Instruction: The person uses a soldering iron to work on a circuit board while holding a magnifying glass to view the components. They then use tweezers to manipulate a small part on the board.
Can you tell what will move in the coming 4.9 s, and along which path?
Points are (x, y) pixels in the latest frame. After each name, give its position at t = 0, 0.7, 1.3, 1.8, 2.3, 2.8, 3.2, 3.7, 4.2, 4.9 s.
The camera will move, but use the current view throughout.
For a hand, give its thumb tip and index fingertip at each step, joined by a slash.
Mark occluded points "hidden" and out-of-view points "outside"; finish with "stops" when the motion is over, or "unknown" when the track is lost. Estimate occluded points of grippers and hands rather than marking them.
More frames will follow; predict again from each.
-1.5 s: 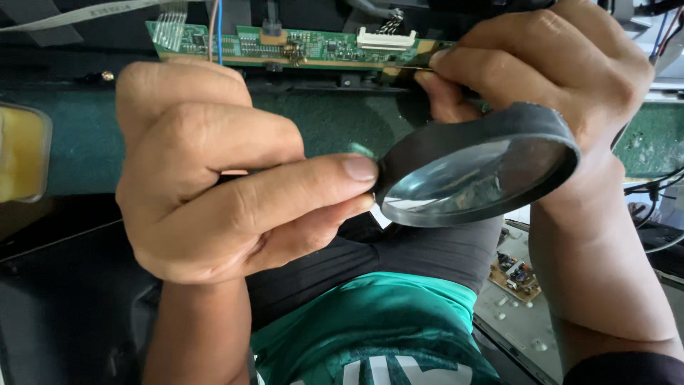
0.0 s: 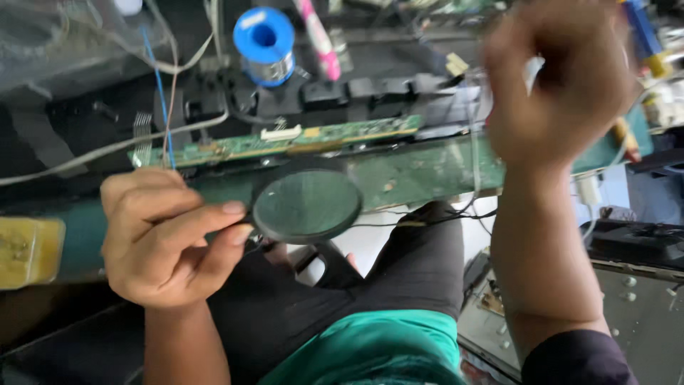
black magnifying glass: (307, 201) (285, 171) (314, 186) (314, 188) (310, 190) (307, 188) (308, 189) (312, 192) stops
red utility knife: hidden (423, 48) (445, 57) stops
left hand: (241, 231)/(235, 214) (221, 209)/(216, 195) (251, 219)/(253, 202) (249, 228)/(257, 205) (249, 225)/(256, 204) (246, 222)/(249, 201) (244, 222)/(250, 202) (250, 221)/(255, 204) (247, 227)/(255, 204) (252, 222)/(254, 202)
right hand: (505, 24)/(508, 50) (409, 24)/(418, 23) (313, 204)/(333, 157) (311, 151)/(342, 91) (297, 188)/(296, 159) (286, 196)/(283, 137) (281, 179)/(288, 94) (336, 168)/(330, 132) (302, 156)/(318, 86) (279, 157)/(295, 89)

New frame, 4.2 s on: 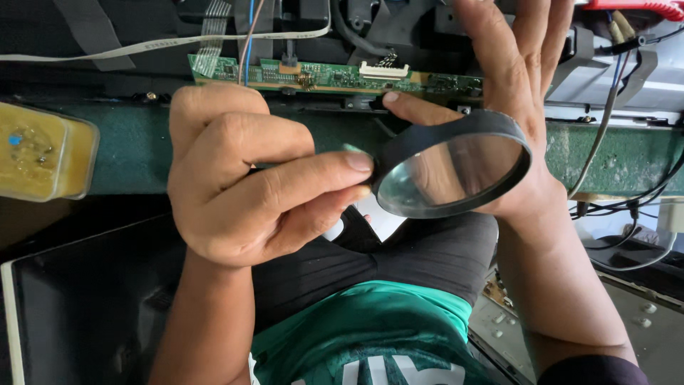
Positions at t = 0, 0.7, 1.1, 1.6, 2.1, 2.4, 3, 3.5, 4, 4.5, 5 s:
black magnifying glass: (452, 166) (452, 163) (454, 162) (460, 159) (455, 158) (453, 149) (455, 131) (457, 145) (453, 176) (466, 162) (467, 142)
left hand: (353, 194)/(362, 163) (356, 187)/(360, 159) (360, 180)/(362, 159) (356, 195)/(370, 159) (358, 191)/(368, 159) (360, 180)/(359, 146) (379, 167)/(362, 134) (374, 171)/(370, 146) (374, 192)/(372, 168) (387, 176)/(384, 158) (399, 166)/(388, 141)
right hand: (397, 104)/(460, 10) (373, 100)/(434, 7) (492, 149)/(516, 127) (467, 203)/(491, 197) (476, 196)/(495, 212) (429, 273)/(436, 256) (403, 181)/(416, 144) (456, 156)/(469, 139) (360, 265)/(367, 233) (242, 266)/(245, 257) (232, 335)/(226, 318)

